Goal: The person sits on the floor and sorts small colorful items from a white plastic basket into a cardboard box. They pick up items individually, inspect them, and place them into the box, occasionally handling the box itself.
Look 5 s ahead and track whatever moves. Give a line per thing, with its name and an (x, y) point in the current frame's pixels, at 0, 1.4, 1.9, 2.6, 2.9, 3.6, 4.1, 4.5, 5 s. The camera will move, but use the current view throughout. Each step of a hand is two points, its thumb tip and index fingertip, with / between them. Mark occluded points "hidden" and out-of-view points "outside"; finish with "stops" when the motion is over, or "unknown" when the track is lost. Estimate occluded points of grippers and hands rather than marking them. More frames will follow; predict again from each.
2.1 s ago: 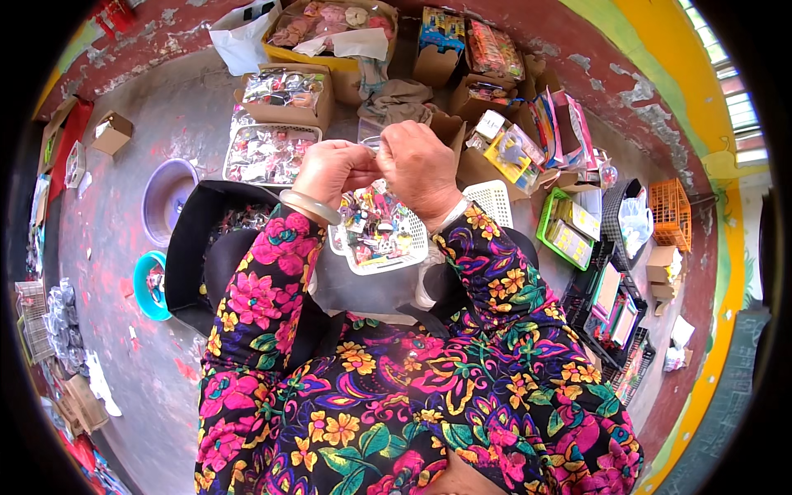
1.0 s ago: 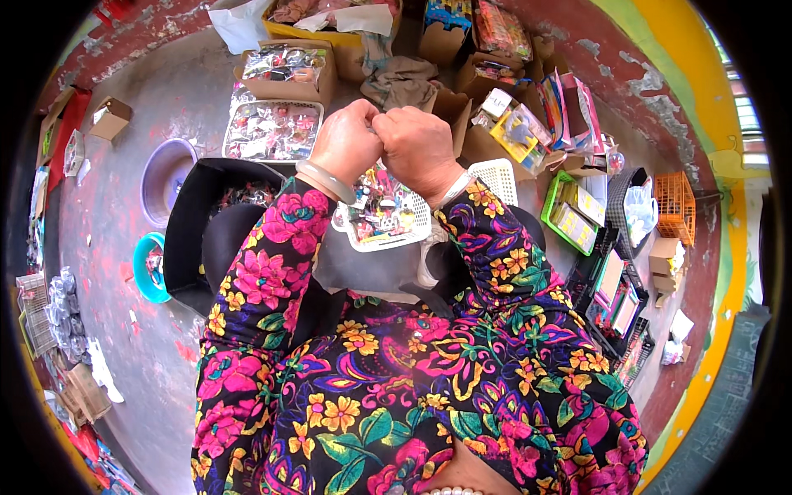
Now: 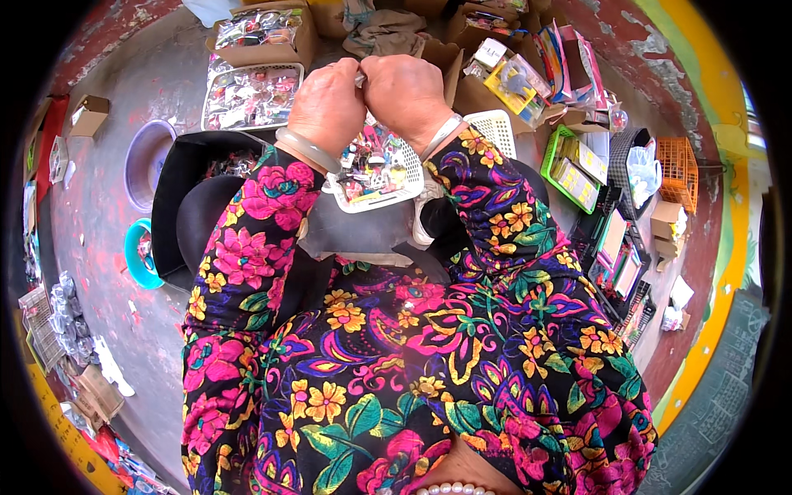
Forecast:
small clear zip bag: (360, 80) (264, 38) (292, 38) (310, 36) (311, 38) (323, 40) stops
left hand: (356, 82)/(353, 74) (258, 40)/(252, 36) (279, 39)/(281, 36) (294, 36)/(294, 27) (297, 37)/(297, 29) (307, 38)/(305, 32) stops
right hand: (366, 77)/(372, 78) (367, 141)/(357, 124) (368, 154)/(355, 145) (405, 168)/(405, 162) (395, 147)/(399, 144) (385, 163)/(375, 156) (357, 154)/(346, 144) (379, 142)/(376, 141) (377, 157)/(367, 151)

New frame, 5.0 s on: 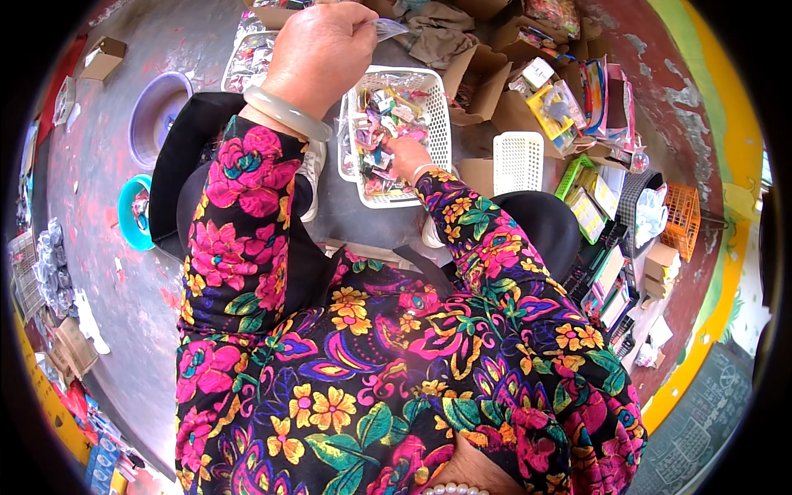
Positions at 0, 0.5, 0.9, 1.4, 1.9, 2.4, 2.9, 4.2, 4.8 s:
small clear zip bag: (390, 28) (393, 29) (395, 30) (389, 30) (382, 29) (377, 28) (409, 70) (419, 70) (418, 37)
small yellow trinket: hidden hidden hidden hidden (398, 128) (401, 76) (409, 46) (419, 86) (425, 59)
right hand: (399, 153)/(389, 145) (402, 132)/(400, 128) (408, 124)/(402, 128) (405, 125)/(398, 129) (410, 125)/(406, 125) (420, 83)/(416, 79) (452, 44)/(446, 40) (441, 71)/(433, 60) (451, 60)/(445, 46)

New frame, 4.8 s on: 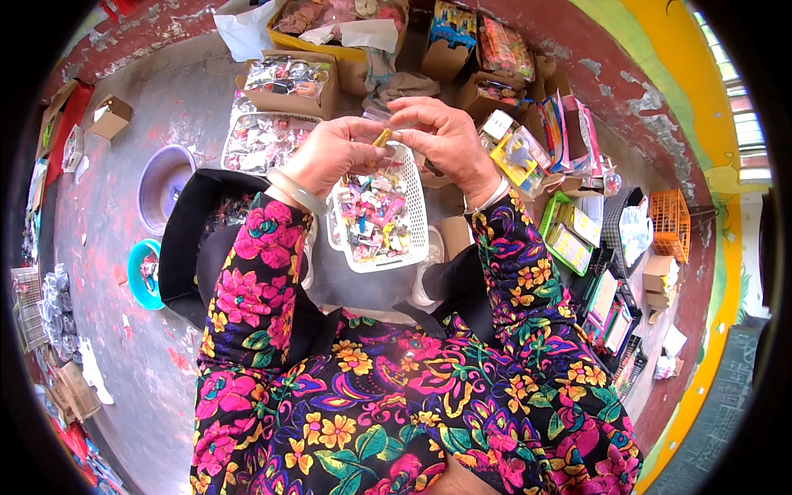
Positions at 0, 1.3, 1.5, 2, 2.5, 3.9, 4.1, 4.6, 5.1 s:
small clear zip bag: (375, 121) (382, 139) (383, 140) (382, 144) (384, 148) (387, 147) (388, 150) (385, 150) (392, 143)
small yellow trinket: (382, 139) (387, 141) (385, 142) (385, 147) (384, 152) (392, 151) stops
left hand: (385, 147)/(392, 135) (377, 124)/(382, 119) (376, 124)/(381, 121) (377, 128)/(382, 125) (377, 130)/(383, 128) (382, 127)/(386, 127) (384, 129)/(386, 131) (378, 129)/(384, 131) (377, 124)/(386, 127)

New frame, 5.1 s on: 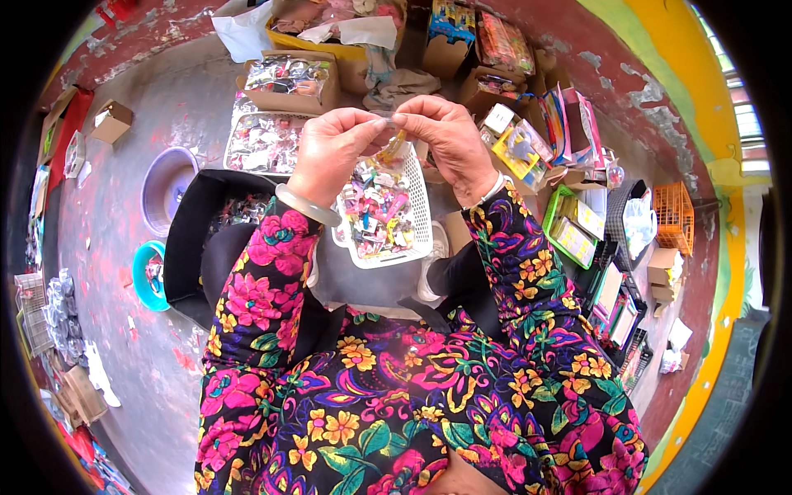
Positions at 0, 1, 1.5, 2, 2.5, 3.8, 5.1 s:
small clear zip bag: (391, 139) (380, 148) (385, 130) (380, 108) (385, 110) hidden hidden
small yellow trinket: (392, 146) (386, 156) (390, 146) (391, 134) (396, 127) (255, 128) hidden
left hand: (376, 120)/(384, 123) (378, 129)/(383, 133) (369, 119)/(380, 124) (375, 127)/(381, 132) (381, 137)/(384, 135) (228, 120)/(238, 112) (200, 298)/(203, 294)
right hand: (401, 117)/(397, 117) (398, 132)/(394, 137) (400, 120)/(393, 126) (403, 116)/(395, 117) (415, 105)/(408, 106) (334, 203)/(328, 201) (352, 258)/(350, 259)

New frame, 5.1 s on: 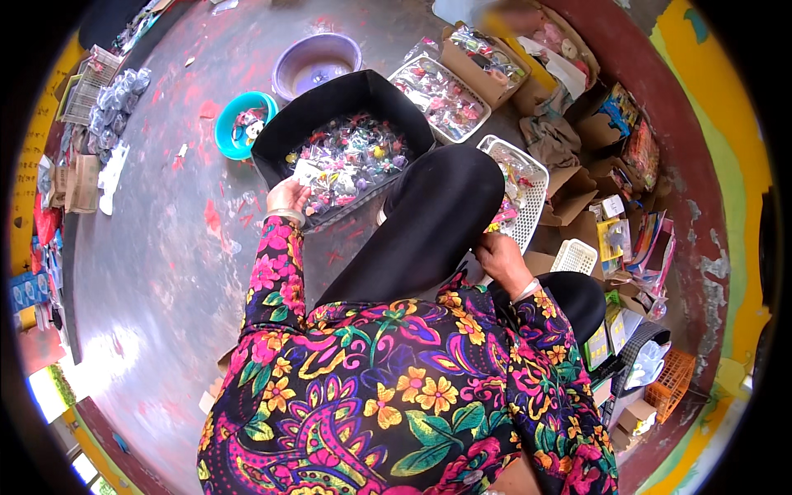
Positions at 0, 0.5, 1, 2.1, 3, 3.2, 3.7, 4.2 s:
empty white perforated basket: (574, 257) (574, 257) (574, 257) (560, 351) (566, 356) (566, 356) (566, 356) hidden
empty cardboard box with red strips: (540, 262) (540, 262) (540, 262) (540, 262) (571, 308) (615, 303) (606, 194) (575, 196)
left hand: (295, 180)/(298, 177) (304, 191)/(309, 192) (426, 91)/(433, 110) (534, 192)/(525, 205) (536, 207)/(524, 215) (553, 213)/(544, 208) (586, 144)/(586, 118) (547, 136)/(557, 128)
right hand: (480, 245)/(475, 244) (508, 235)/(503, 234) (575, 315)/(583, 321) (508, 366)/(511, 366) (540, 325)/(541, 320) (587, 331)/(586, 327) (631, 254)/(627, 257) (596, 241)/(595, 244)

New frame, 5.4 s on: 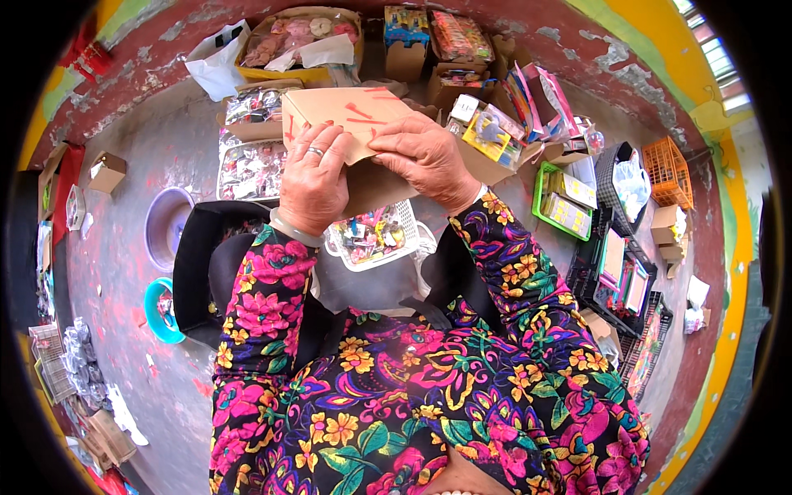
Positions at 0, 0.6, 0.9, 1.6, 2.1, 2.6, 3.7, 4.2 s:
empty cardboard box with red strips: (353, 139) (380, 134) (392, 133) (392, 135) (392, 135) (392, 140) (406, 142) (400, 143)
left hand: (336, 162)/(349, 135) (342, 164)/(361, 140) (346, 164)/(370, 142) (363, 183)/(384, 161) (358, 182)/(380, 158) (362, 186)/(383, 163) (365, 195)/(389, 173) (360, 192)/(381, 168)
right hand: (383, 159)/(379, 144) (502, 130)/(498, 128) (541, 216)/(551, 200) (416, 148)/(396, 113) (419, 148)/(414, 142) (424, 159)/(413, 148) (452, 115)/(441, 106) (452, 127)/(441, 122)

